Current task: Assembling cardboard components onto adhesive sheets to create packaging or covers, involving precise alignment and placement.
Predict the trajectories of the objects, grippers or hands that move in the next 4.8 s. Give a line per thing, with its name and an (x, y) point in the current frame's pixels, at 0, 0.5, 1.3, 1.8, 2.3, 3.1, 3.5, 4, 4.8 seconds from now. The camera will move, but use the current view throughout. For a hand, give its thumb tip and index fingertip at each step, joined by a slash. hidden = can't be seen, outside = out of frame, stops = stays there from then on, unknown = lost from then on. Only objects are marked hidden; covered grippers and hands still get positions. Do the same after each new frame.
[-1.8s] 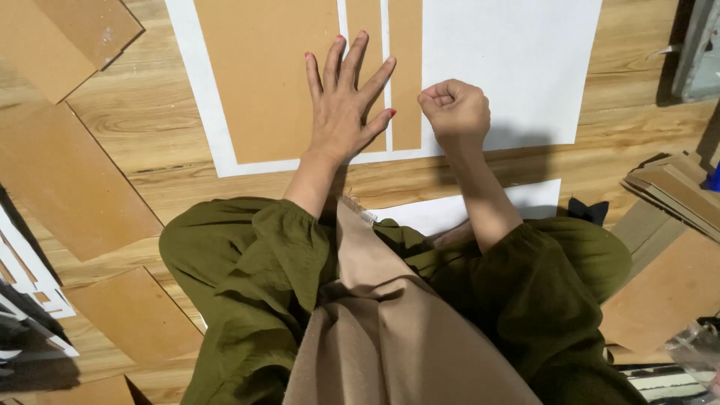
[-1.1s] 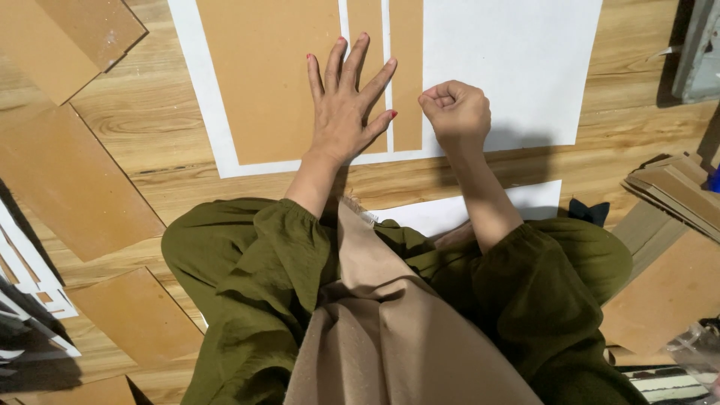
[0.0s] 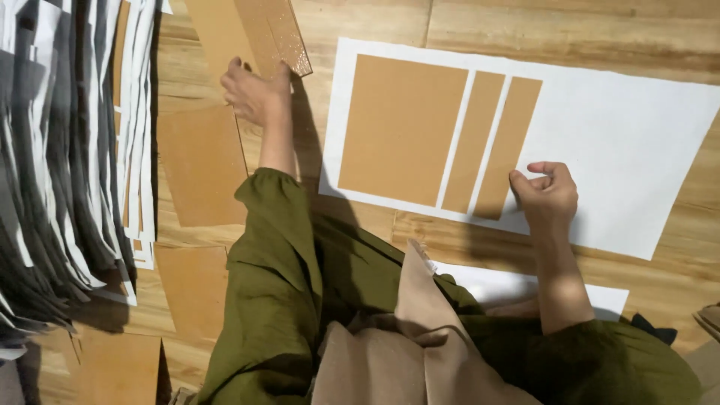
large brown cardboard panel: (204, 166) (204, 166) (204, 166) (204, 166) (204, 166) (204, 166) (221, 153) (183, 156) (410, 117)
narrow glossy cardboard strip: (263, 32) (261, 27) (249, 27) (536, 117) (267, 25) (245, 36) stops
left hand: (285, 64)/(238, 62) (292, 77)/(255, 74) (252, 78)/(241, 73) (471, 180)/(472, 170) (266, 81)/(265, 75) (168, 160)/(159, 158) (179, 174)/(182, 173) (136, 186)/(133, 172) (303, 141)/(302, 139)
right hand: (517, 175)/(533, 170) (514, 173)/(521, 172) (520, 165)/(528, 165) (554, 157)/(544, 152) (560, 155)/(555, 148) (404, 165)/(400, 158) (264, 162)/(264, 167) (251, 159)/(242, 145) (533, 102)/(528, 97)

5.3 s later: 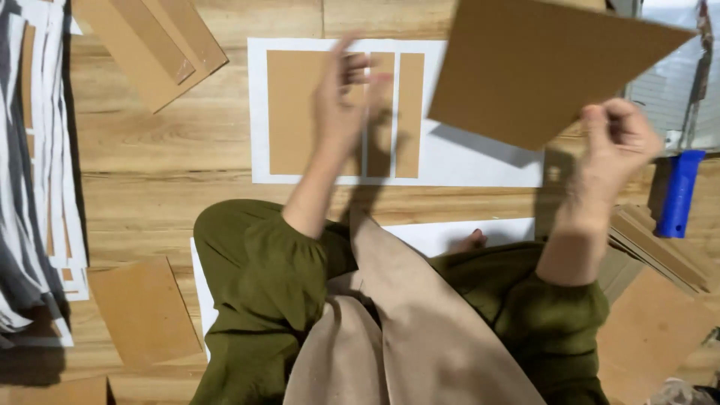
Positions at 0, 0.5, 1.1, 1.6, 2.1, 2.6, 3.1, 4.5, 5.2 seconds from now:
large brown cardboard panel: (540, 65) (532, 98) (496, 119) (487, 122) (481, 121) (479, 122) (479, 122) (478, 111) (475, 111)
left hand: (392, 82)/(357, 34) (272, 139)/(270, 112) (258, 149)/(255, 108) (442, 160)/(430, 113) (436, 169)/(435, 109) (432, 169)/(434, 111) (434, 169)/(434, 111) (443, 178)/(433, 139) (440, 176)/(420, 136)
right hand: (586, 105)/(593, 114) (585, 110)/(588, 105) (546, 122)/(546, 123) (536, 123)/(537, 124) (532, 121)/(535, 120) (528, 122)/(535, 124) (527, 121)/(535, 124) (502, 179)/(520, 119) (498, 179)/(514, 122)

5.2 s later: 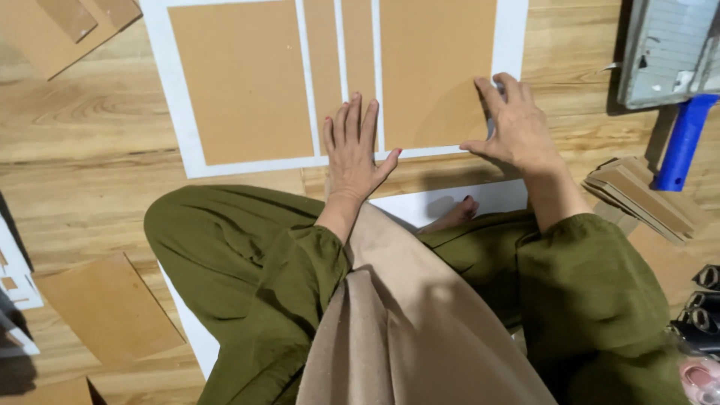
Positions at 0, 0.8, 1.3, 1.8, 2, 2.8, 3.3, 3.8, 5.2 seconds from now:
left hand: (399, 148)/(372, 102) (399, 149)/(373, 104) (399, 150)/(374, 103) (374, 148)/(364, 102) (361, 142)/(352, 96) (349, 153)/(338, 95) (350, 151)/(339, 96) (348, 156)/(343, 97) (308, 153)/(295, 88)
right hand: (464, 147)/(479, 78) (466, 147)/(481, 79) (469, 145)/(482, 78) (501, 132)/(498, 68) (474, 124)/(496, 64) (350, 154)/(376, 100) (350, 153)/(377, 100) (353, 153)/(372, 114) (369, 150)/(399, 95)

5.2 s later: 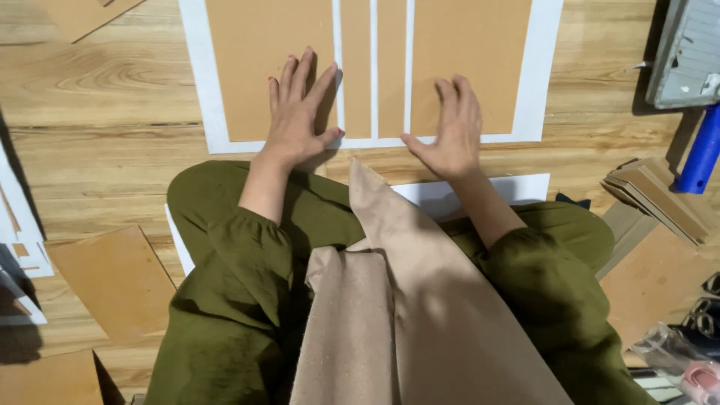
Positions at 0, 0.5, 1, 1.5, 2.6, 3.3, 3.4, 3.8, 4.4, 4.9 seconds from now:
left hand: (341, 135)/(334, 68) (340, 145)/(339, 78) (340, 145)/(340, 77) (339, 145)/(340, 77) (308, 77)/(283, 38) (323, 36)/outside (322, 34)/outside (321, 27)/outside (219, 124)/(177, 116) (201, 131)/(198, 128)
right hand: (403, 136)/(439, 81) (345, 147)/(382, 104) (345, 146)/(381, 103) (345, 146)/(380, 105) (452, 73)/(499, 43) (421, 25)/outside (422, 26)/outside (422, 17)/outside (529, 124)/(548, 125) (536, 114)/(534, 104)

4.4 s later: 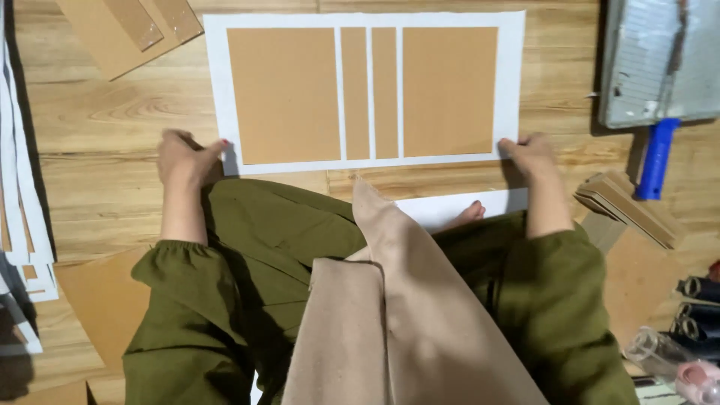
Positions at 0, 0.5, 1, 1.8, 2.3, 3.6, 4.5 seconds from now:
white adhesive sheet with black backing and attached boards: (371, 94) (358, 88) (365, 77) stops
large brown cardboard panel: (449, 92) (435, 88) (441, 77) (445, 75) (437, 77) stops
left hand: (225, 146)/(187, 139) (207, 153)/(204, 152) (209, 150)/(207, 149) (214, 146)/(213, 143) (268, 111)/(247, 96) (401, 151)/(388, 106) (401, 150)/(389, 107)
right hand: (499, 146)/(516, 147) (504, 138)/(502, 130) (492, 153)/(510, 134) (506, 141)/(513, 139) (488, 131)/(507, 113) (457, 154)/(480, 112) (458, 153)/(481, 111)

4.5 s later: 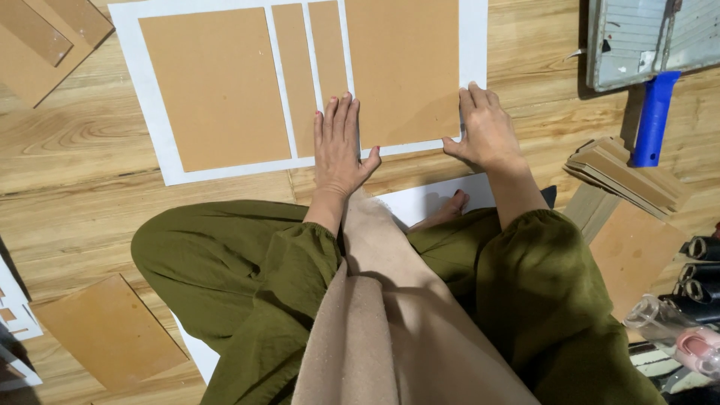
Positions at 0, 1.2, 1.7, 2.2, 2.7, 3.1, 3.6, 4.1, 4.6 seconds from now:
white adhesive sheet with black backing and attached boards: (316, 82) (316, 82) (316, 82) (316, 82) (316, 82) (316, 82) (316, 82) (316, 82) (333, 62)
large brown cardboard panel: (405, 71) (405, 71) (405, 71) (405, 71) (405, 71) (405, 71) (405, 71) (405, 71) (424, 61)
left hand: (377, 149)/(356, 102) (377, 148)/(356, 100) (376, 148)/(355, 99) (354, 138)/(366, 101) (303, 110)/(314, 79) (341, 105)/(338, 65) (201, 64)/(181, 28) (187, 144)/(137, 132) (181, 134)/(185, 139)
right hand: (442, 143)/(465, 91) (440, 142)/(465, 93) (443, 142)/(464, 91) (471, 114)/(465, 103) (436, 101)/(449, 70) (343, 102)/(355, 55) (371, 69)/(390, 24) (451, 82)/(478, 48) (495, 109)/(507, 90)

